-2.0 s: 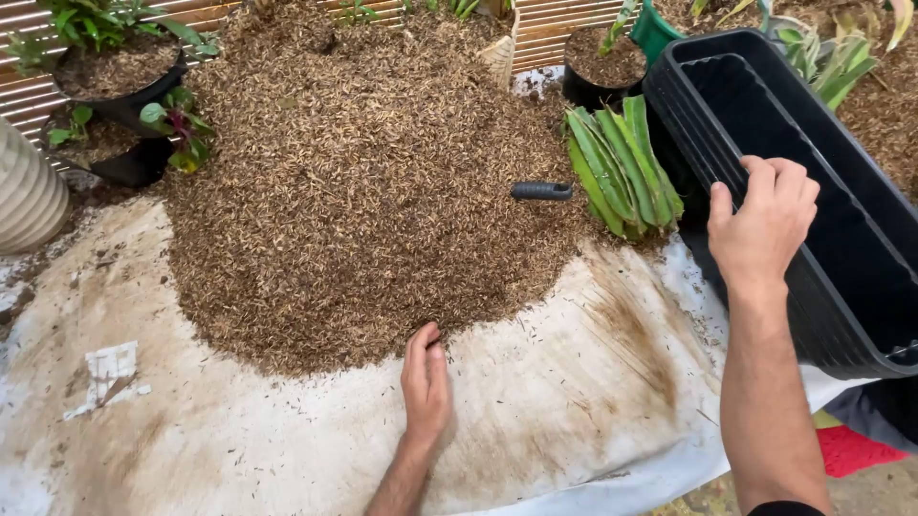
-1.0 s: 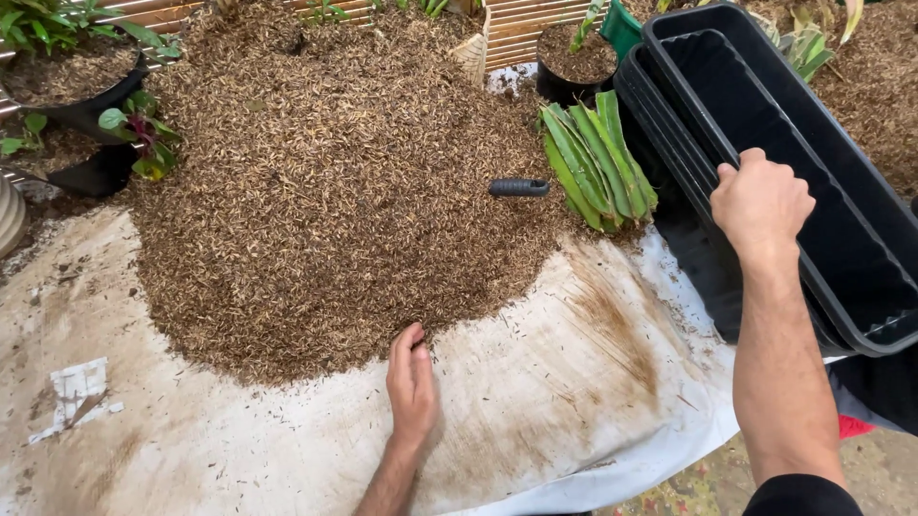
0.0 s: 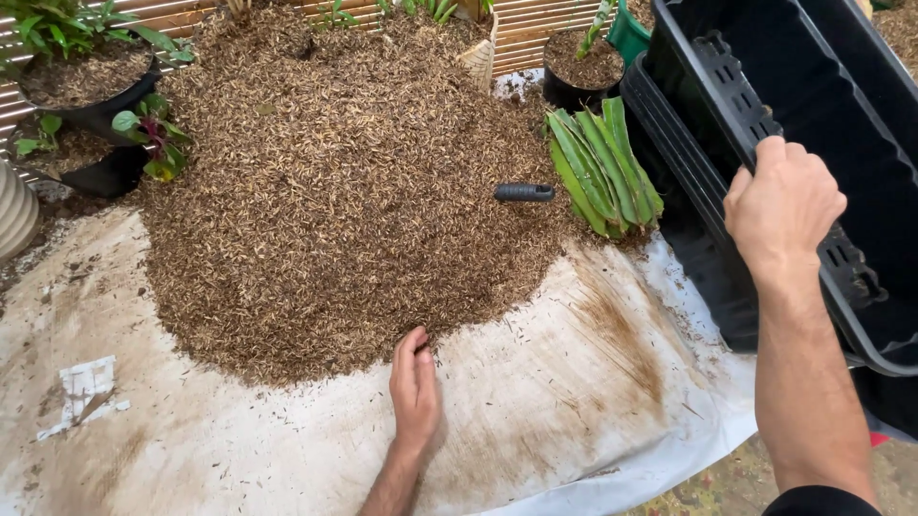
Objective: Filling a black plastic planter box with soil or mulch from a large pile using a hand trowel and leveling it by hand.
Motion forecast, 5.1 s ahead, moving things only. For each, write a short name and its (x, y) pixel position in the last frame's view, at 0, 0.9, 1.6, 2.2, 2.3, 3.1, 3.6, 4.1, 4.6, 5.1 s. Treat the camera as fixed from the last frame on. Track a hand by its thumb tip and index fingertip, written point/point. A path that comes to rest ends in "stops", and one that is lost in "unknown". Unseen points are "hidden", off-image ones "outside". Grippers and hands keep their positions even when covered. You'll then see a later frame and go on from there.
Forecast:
black plastic planter box: (825, 129) (761, 158) (631, 161) (461, 262) (438, 293) (412, 363) (399, 376) (393, 403) (368, 402) (360, 402)
left hand: (424, 354)/(421, 326) (429, 357)/(424, 327) (504, 355)/(485, 313) (431, 386)/(407, 356) (416, 412)/(389, 387) (416, 470)/(380, 413) (288, 348)/(275, 319) (264, 369)/(268, 355) (239, 355)/(250, 353) (236, 359)/(244, 349)
right hand: (755, 173)/(768, 177) (698, 231)/(668, 167) (625, 256)/(567, 216) (484, 336)/(423, 333) (462, 361)/(405, 362) (452, 445)/(385, 440) (537, 302)/(543, 240) (560, 304)/(535, 255) (536, 298)/(511, 251) (527, 291)/(505, 247)

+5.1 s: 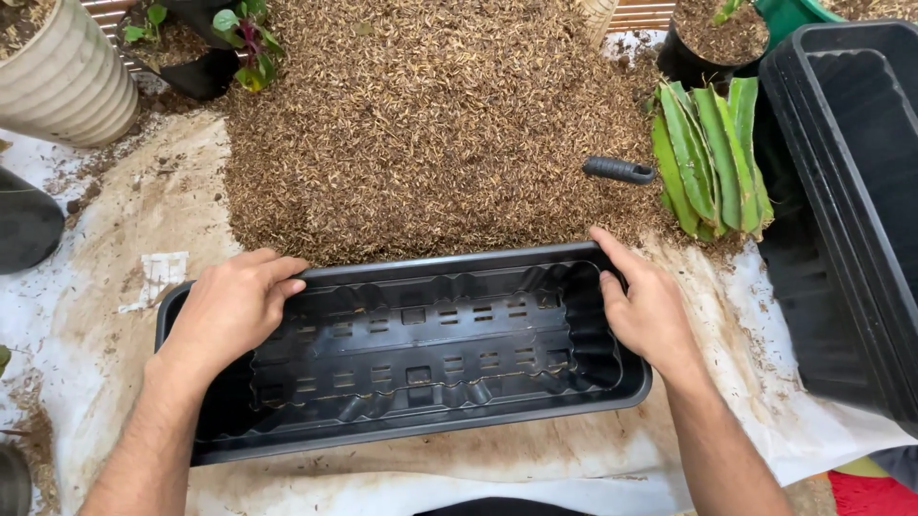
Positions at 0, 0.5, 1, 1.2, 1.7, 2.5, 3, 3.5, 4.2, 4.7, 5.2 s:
black-handled hand trowel: (611, 169) (609, 169) (606, 158) (593, 153) (610, 155) (639, 239) (630, 291) (653, 200) (585, 162) (587, 161) (618, 234)
left hand: (297, 282)/(305, 274) (407, 212)/(406, 169) (509, 165)/(518, 104) (511, 159)/(523, 106) (510, 146)/(530, 103) (530, 231)/(538, 178) (499, 331)/(500, 284) (508, 188)/(502, 153) (521, 161)/(525, 85) (519, 145)/(530, 95) (531, 222)/(531, 157)
right hand: (603, 278)/(589, 226) (634, 185)/(640, 165) (589, 167)/(601, 180) (571, 165)/(592, 175) (590, 165)/(608, 149) (624, 252)/(632, 244) (629, 314)/(637, 274) (686, 230)/(704, 211) (580, 172)/(591, 160) (586, 167)/(595, 168) (617, 244)/(630, 229)

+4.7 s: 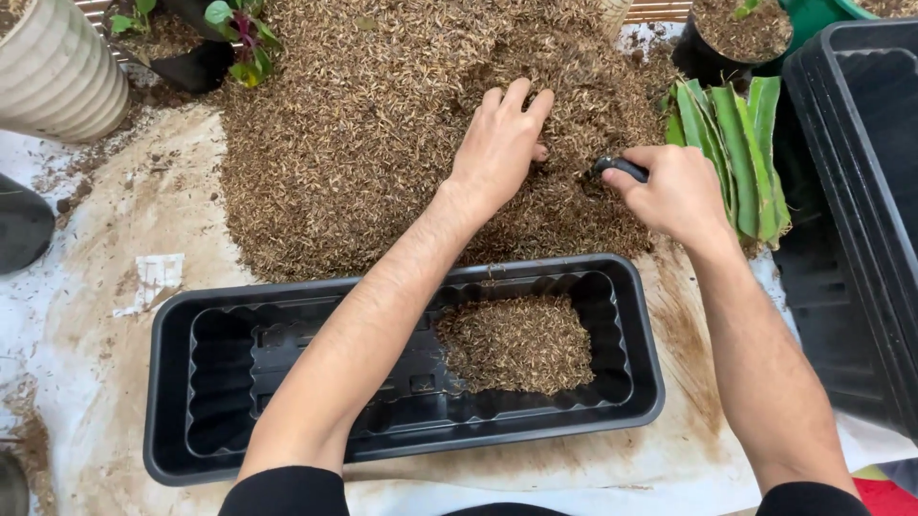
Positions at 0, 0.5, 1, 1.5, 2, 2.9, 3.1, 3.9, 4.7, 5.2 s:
black-handled hand trowel: (605, 166) (638, 246) (633, 306) (683, 229) (631, 210) (604, 179) (612, 185) (621, 330) (705, 275) (656, 244)
left hand: (532, 147)/(546, 95) (548, 235)/(551, 167) (499, 330)/(503, 292) (528, 207)/(521, 183) (543, 201)/(546, 134) (539, 167)/(560, 110) (540, 168)/(560, 110) (495, 357)/(505, 317) (548, 222)/(539, 190) (563, 195)/(567, 146)
right hand: (603, 173)/(613, 173) (638, 258)/(650, 241) (638, 331)/(649, 294) (715, 261)/(735, 244) (638, 233)/(644, 225) (602, 184)/(617, 171) (610, 192)/(626, 178) (617, 350)/(625, 309) (738, 303)/(750, 294) (665, 261)/(670, 252)

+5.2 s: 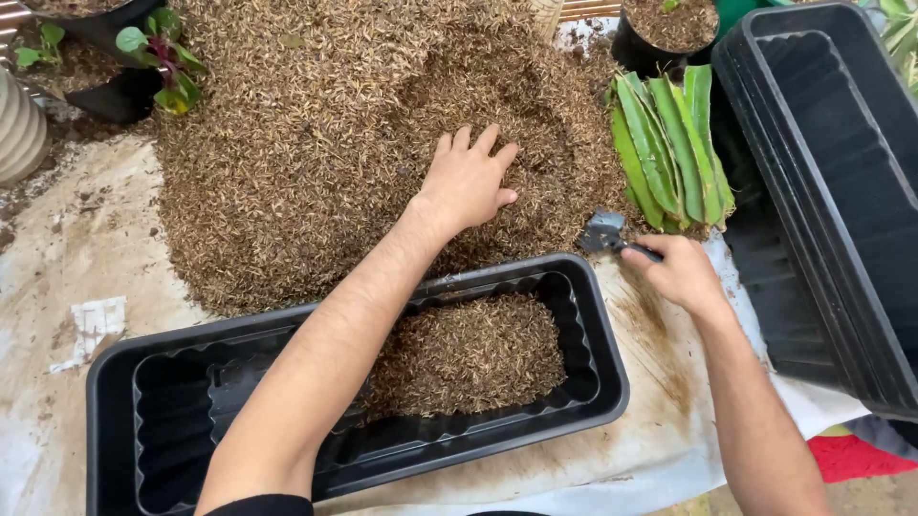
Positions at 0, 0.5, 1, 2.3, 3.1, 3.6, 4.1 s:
black-handled hand trowel: (611, 238) (601, 212) (599, 205) (604, 296) (593, 258) (652, 272) (579, 204)
left hand: (513, 198)/(513, 149) (513, 195)/(518, 145) (512, 193)/(519, 147) (471, 314)/(476, 258) (439, 325)/(432, 312) (473, 198)/(474, 150) (495, 176)/(495, 125)
right hand: (620, 254)/(625, 244) (591, 217)/(597, 211) (597, 210)/(602, 203) (608, 308)/(611, 269) (635, 297)/(645, 256) (681, 291)/(695, 280) (566, 214)/(573, 203)

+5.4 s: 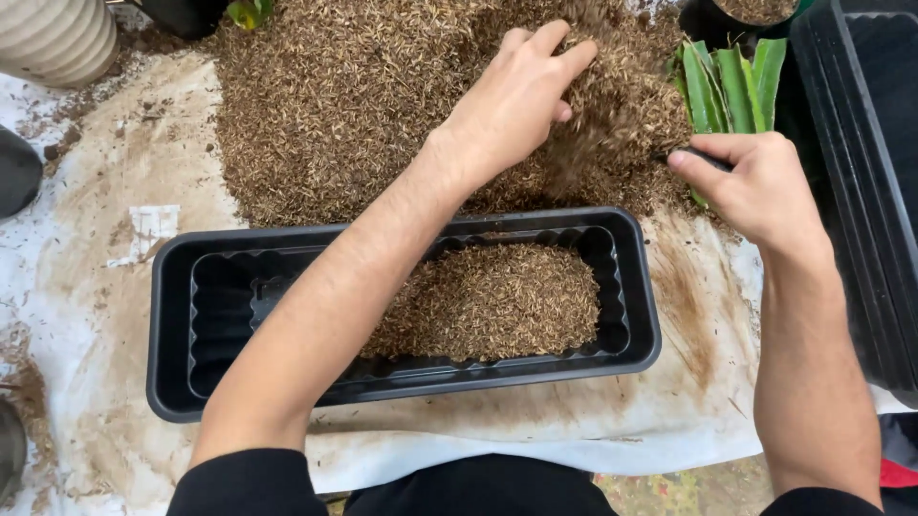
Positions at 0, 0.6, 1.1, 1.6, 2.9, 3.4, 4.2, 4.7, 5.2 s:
black-handled hand trowel: (683, 153) (628, 284) (579, 228) (582, 215) (575, 219) stops
left hand: (541, 105)/(589, 46) (468, 315)/(481, 275) (518, 343)/(535, 295) (582, 340)/(609, 299) (550, 341)/(582, 300) (529, 337)/(553, 283) (518, 353)/(550, 299) (473, 353)/(508, 308) (446, 349)/(477, 302)
right hand: (672, 157)/(685, 140) (618, 302)/(625, 263) (608, 270)/(630, 237) stops

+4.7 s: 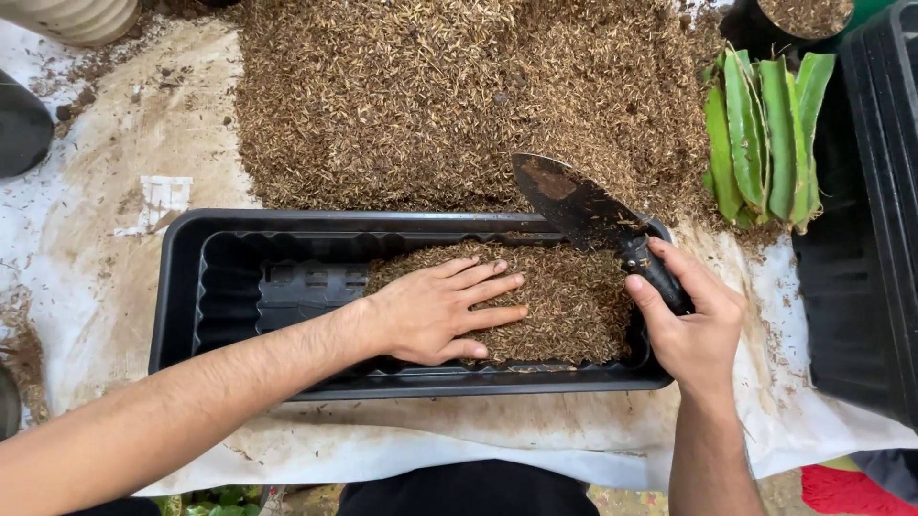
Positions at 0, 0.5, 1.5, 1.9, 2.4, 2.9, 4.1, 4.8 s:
black-handled hand trowel: (605, 225) (607, 227) (606, 227) (608, 226) (607, 225) (610, 224) (652, 166) (692, 159)
left hand: (486, 355)/(526, 311) (457, 349)/(493, 303) (573, 350)/(609, 319) (565, 346)/(605, 331) (493, 350)/(537, 325) (456, 357)/(494, 326) (590, 137)/(622, 59) (588, 122)/(654, 35)
right hand: (631, 279)/(657, 242) (633, 278)/(659, 242) (632, 274)/(657, 243) (636, 275)/(659, 245) (634, 277)/(660, 244) (639, 278)/(662, 243) (638, 174)/(643, 176) (683, 159)/(700, 156)

